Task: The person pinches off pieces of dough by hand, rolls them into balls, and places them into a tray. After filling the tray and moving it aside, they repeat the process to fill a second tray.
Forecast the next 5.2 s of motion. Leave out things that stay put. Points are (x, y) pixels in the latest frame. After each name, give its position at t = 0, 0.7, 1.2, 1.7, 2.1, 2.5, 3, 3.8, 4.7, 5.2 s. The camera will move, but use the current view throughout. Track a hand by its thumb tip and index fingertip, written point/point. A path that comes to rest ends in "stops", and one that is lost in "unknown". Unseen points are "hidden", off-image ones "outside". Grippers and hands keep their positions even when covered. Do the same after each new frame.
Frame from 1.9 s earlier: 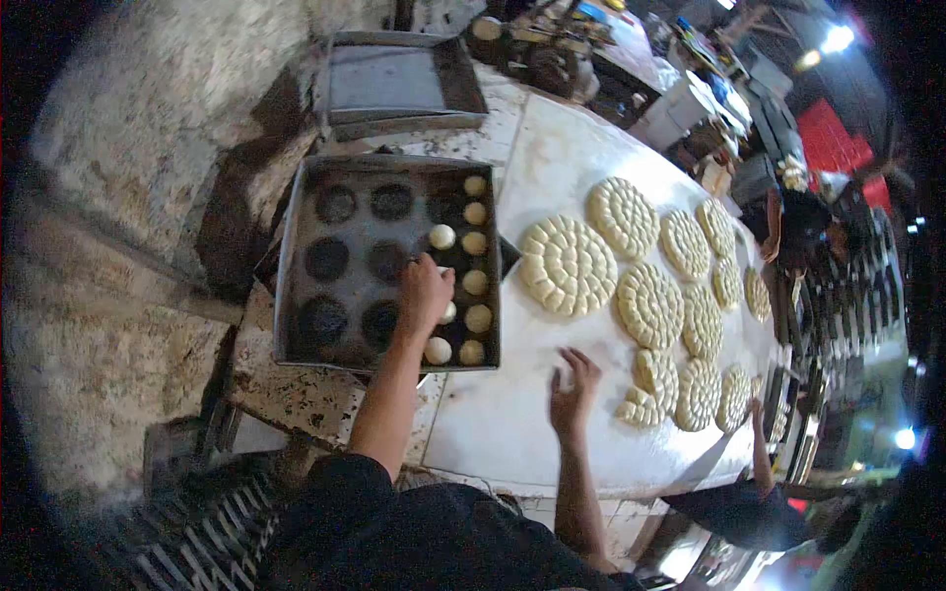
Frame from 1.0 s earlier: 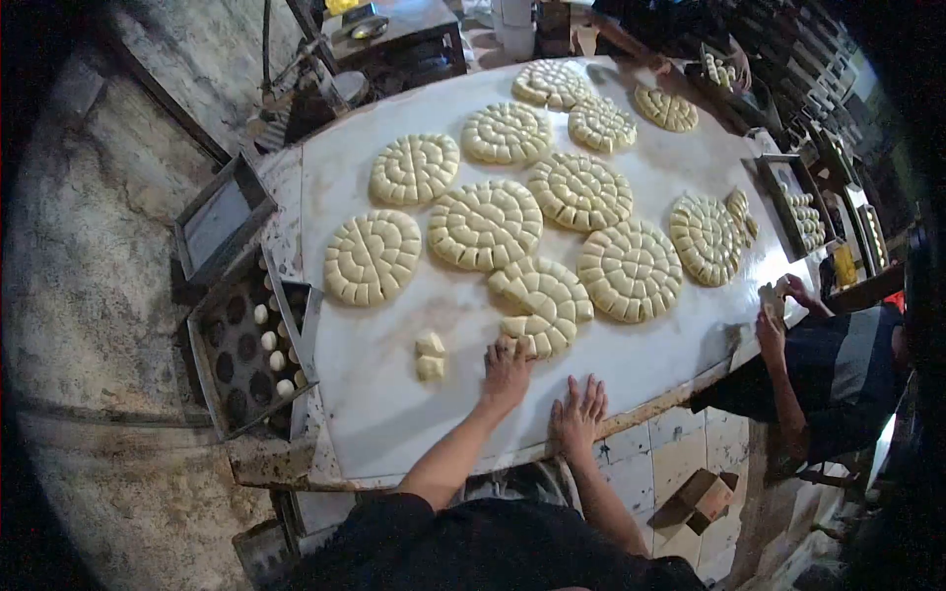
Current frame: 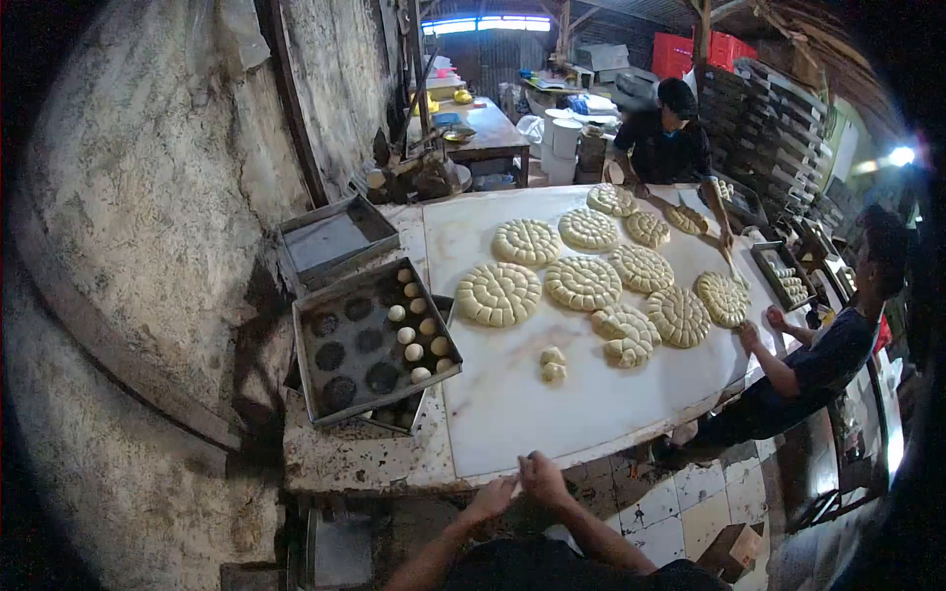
dough ball: (513, 485) (499, 426) (481, 426) (477, 422) (483, 408) (485, 408) (498, 443) (391, 297) stops
dough ball: (525, 470) (618, 418) (610, 397) (592, 387) (605, 389) (597, 391) (591, 412) hidden (387, 280) (387, 280)
left hand: (518, 476)/(514, 478) (511, 417)/(502, 415) (500, 407)/(495, 407) (486, 405)/(483, 404) (503, 394)/(500, 394) (505, 396)/(502, 397) (512, 434)/(509, 425) (398, 294)/(379, 290) (489, 331)/(479, 309) (630, 343)/(617, 337)
right hand: (521, 457)/(527, 460) (615, 409)/(616, 399) (604, 389)/(604, 380) (587, 379)/(588, 373) (597, 388)/(600, 380) (591, 390)/(592, 381) (582, 396)/(584, 391) (460, 259)/(466, 249) (635, 401)/(638, 399) (641, 374)/(636, 376)

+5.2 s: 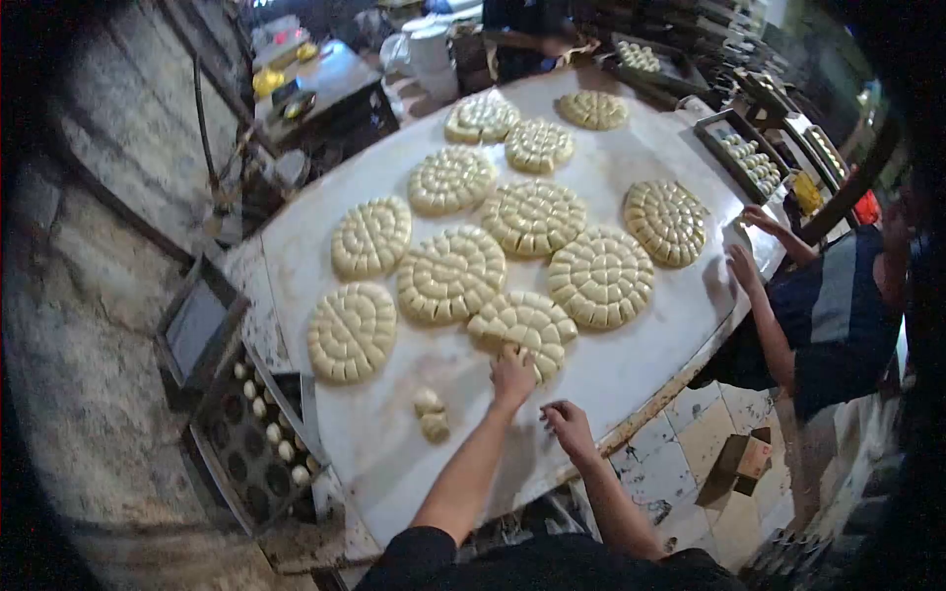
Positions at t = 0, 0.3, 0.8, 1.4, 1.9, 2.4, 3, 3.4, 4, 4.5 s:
dough ball: (511, 355) (512, 390) (429, 568) (391, 523) (421, 507) (415, 505) (373, 471) (373, 476) (393, 526) (277, 497)
dough ball: hidden (529, 391) (416, 555) (532, 506) (491, 490) (507, 464) (471, 414) (488, 419) (492, 469) (269, 492)
left hand: (530, 353)/(512, 344) (524, 386)/(516, 387) (431, 558)/(422, 540) (400, 520)/(393, 511) (428, 492)/(421, 490) (412, 493)/(405, 490) (381, 460)/(376, 463) (382, 468)/(376, 468) (397, 522)/(395, 516) (279, 498)/(276, 491)
right hand: (548, 405)/(543, 404) (537, 393)/(532, 388) (411, 556)/(417, 536) (513, 496)/(519, 489) (481, 486)/(480, 480) (498, 470)/(490, 465) (465, 426)/(460, 418) (480, 429)/(478, 421) (475, 465)/(480, 456) (273, 496)/(272, 486)

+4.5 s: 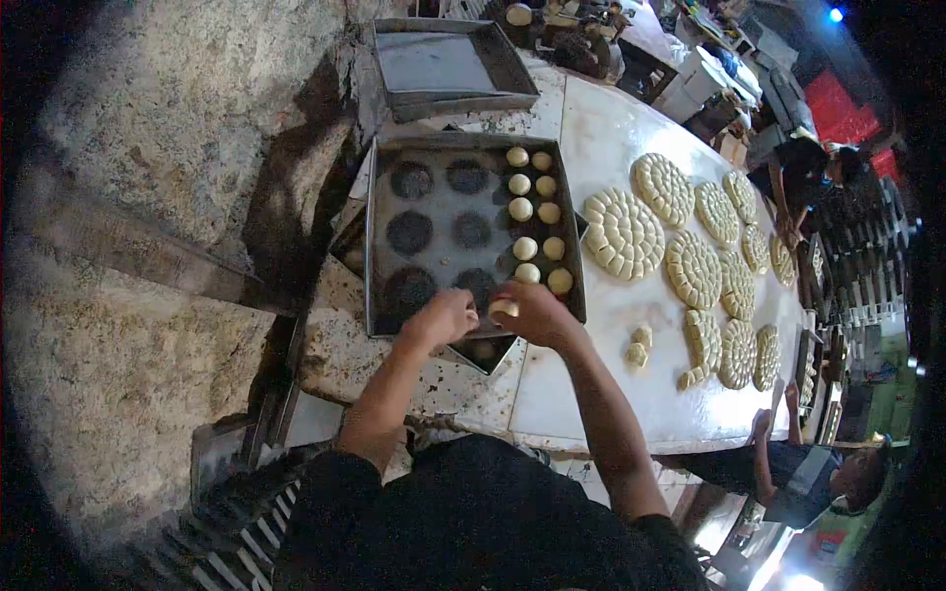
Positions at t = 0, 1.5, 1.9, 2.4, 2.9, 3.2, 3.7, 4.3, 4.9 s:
dough ball: hidden (688, 383) (594, 458) (507, 500) (571, 426) (603, 377) (610, 391) (561, 376) (567, 402)
dough ball: hidden (692, 384) (611, 446) (547, 477) (655, 454) (646, 390) (635, 403) (666, 405) (643, 398)
left hand: (476, 317)/(469, 305) (692, 390)/(691, 376) (605, 457)/(601, 443) (516, 505)/(514, 491) (576, 418)/(575, 407) (615, 371)/(612, 365) (619, 377)/(618, 374) (574, 365)/(572, 363) (572, 410)/(573, 399)
right hand: (501, 316)/(501, 302) (702, 394)/(699, 391) (624, 448)/(617, 435) (561, 482)/(558, 472) (657, 448)/(662, 443) (647, 388)/(655, 379) (640, 398)/(643, 391) (656, 402)/(658, 396) (647, 381)/(648, 381)

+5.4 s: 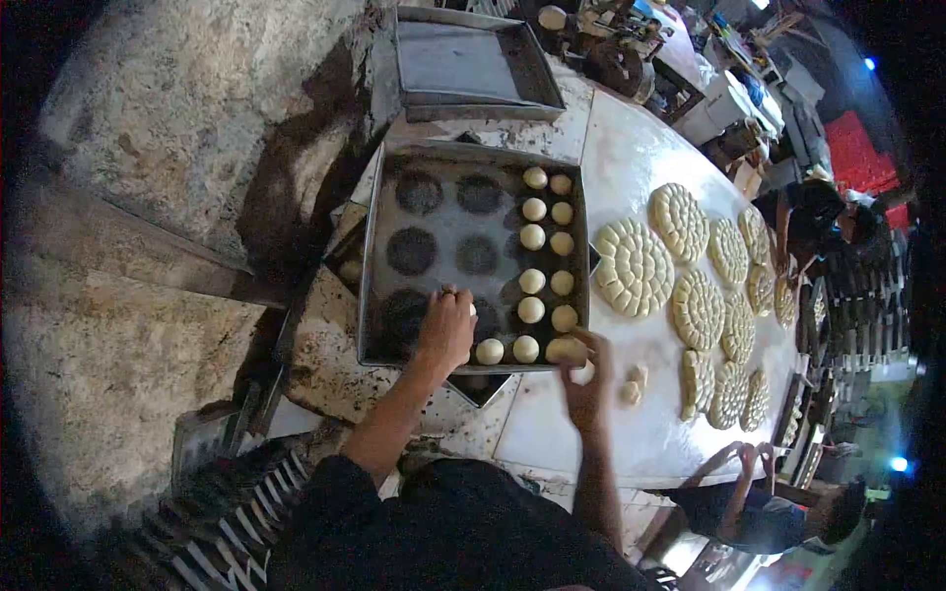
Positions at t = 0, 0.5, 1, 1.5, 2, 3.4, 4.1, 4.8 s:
dough ball: (579, 369) (496, 306) stops
dough ball: (630, 393) (630, 393) (630, 393) (650, 434) (552, 487) (569, 440) (579, 400) (538, 451)
dough ball: (637, 375) (637, 375) (637, 375) (635, 433) (550, 459) (618, 455) (603, 412) (603, 453)
left hand: (471, 311)/(464, 296) (475, 316)/(479, 285) (624, 363)/(637, 344) (663, 426)/(655, 424) (569, 484)/(551, 486) (590, 429)/(589, 425) (602, 397)/(595, 398) (549, 454)/(553, 449)
right hand: (563, 356)/(578, 332) (638, 409)/(648, 397) (678, 454)/(680, 452) (664, 448)/(663, 439) (567, 468)/(577, 459) (626, 456)/(629, 449) (617, 420)/(620, 413) (610, 459)/(616, 453)

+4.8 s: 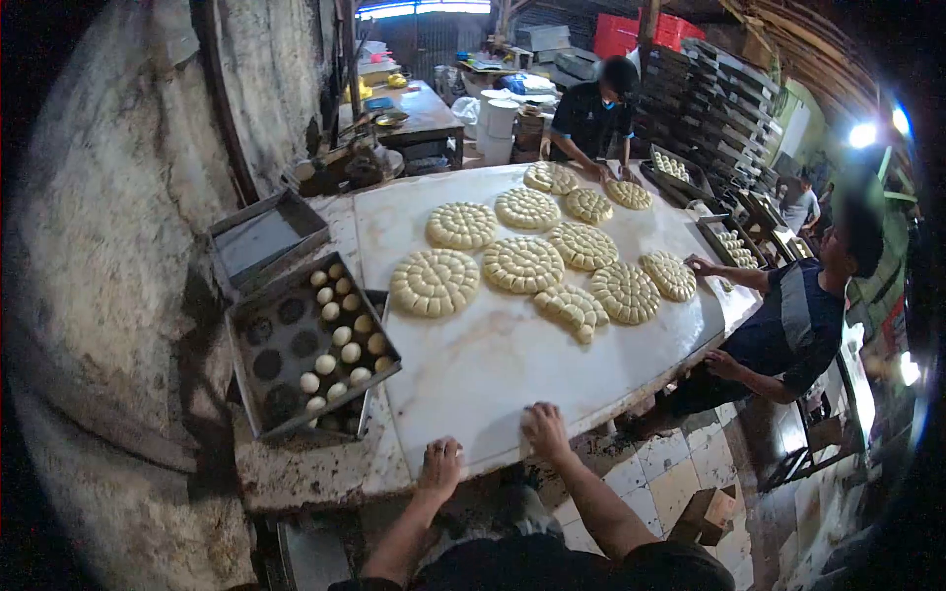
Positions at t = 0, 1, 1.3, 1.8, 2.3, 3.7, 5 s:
dough ball: (452, 455) (489, 397) (494, 322) stops
dough ball: (532, 424) (547, 417) (617, 367) (621, 368) (565, 439) (566, 389) (548, 373)
dough ball: hidden (585, 334) (585, 334) (587, 329) (463, 447) (445, 426) (459, 440)
left hand: (457, 450)/(456, 443) (493, 369)/(495, 383) (536, 323)/(527, 317) (595, 334)/(585, 325) (466, 444)/(461, 434) (463, 410)/(459, 410) (464, 435)/(461, 426)
right hand: (530, 421)/(528, 412) (540, 406)/(540, 407) (608, 355)/(607, 370) (620, 355)/(617, 367) (576, 422)/(564, 426) (553, 390)/(553, 385) (527, 375)/(530, 371)

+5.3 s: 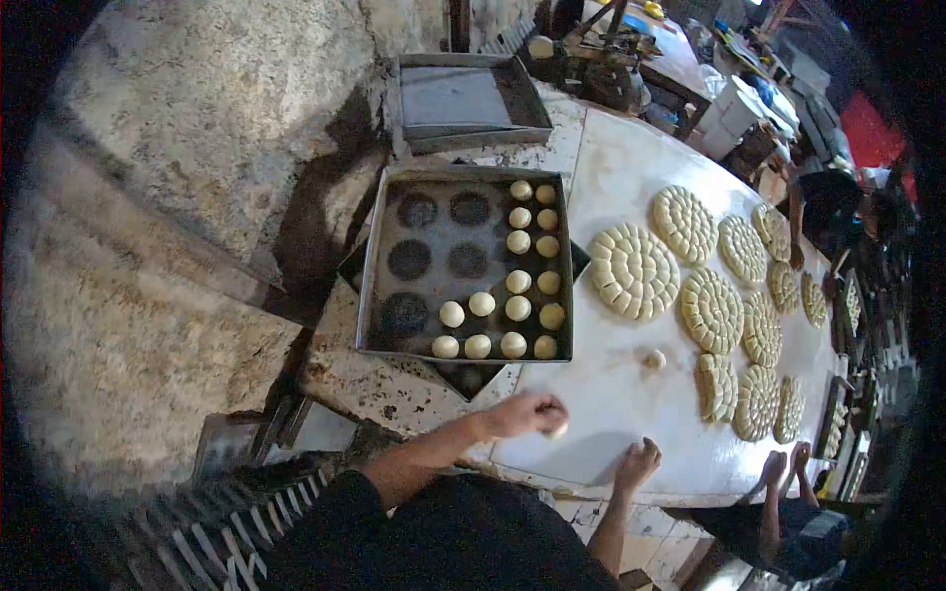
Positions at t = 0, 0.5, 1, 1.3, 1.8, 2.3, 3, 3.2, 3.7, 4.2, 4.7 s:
dough ball: (643, 455) (570, 333) (488, 278) stops
dough ball: (554, 426) (451, 280) stops
dough ball: hidden hidden hidden hidden hidden (728, 410) (694, 459) (648, 513) (593, 514) (657, 487) (677, 454)
dough ball: hidden hidden hidden hidden hidden hidden (699, 448) (633, 515) (567, 505) (570, 419) (577, 414)
left hand: (557, 416)/(556, 412) (491, 300)/(483, 279) (455, 317)/(460, 296) (459, 305)/(464, 286) (527, 300)/(530, 270) (637, 442)/(649, 416) (613, 460)/(624, 441) (579, 496)/(584, 479) (576, 503)/(570, 494) (592, 427)/(587, 413) (597, 408)/(592, 405)
right hand: (637, 443)/(644, 438) (565, 316)/(569, 303) (511, 276)/(512, 251) (610, 365)/(615, 353) (674, 479)/(676, 473) (736, 409)/(734, 410) (711, 454)/(708, 450) (661, 509)/(660, 504) (591, 512)/(596, 505) (660, 473)/(668, 469) (660, 455)/(664, 447)

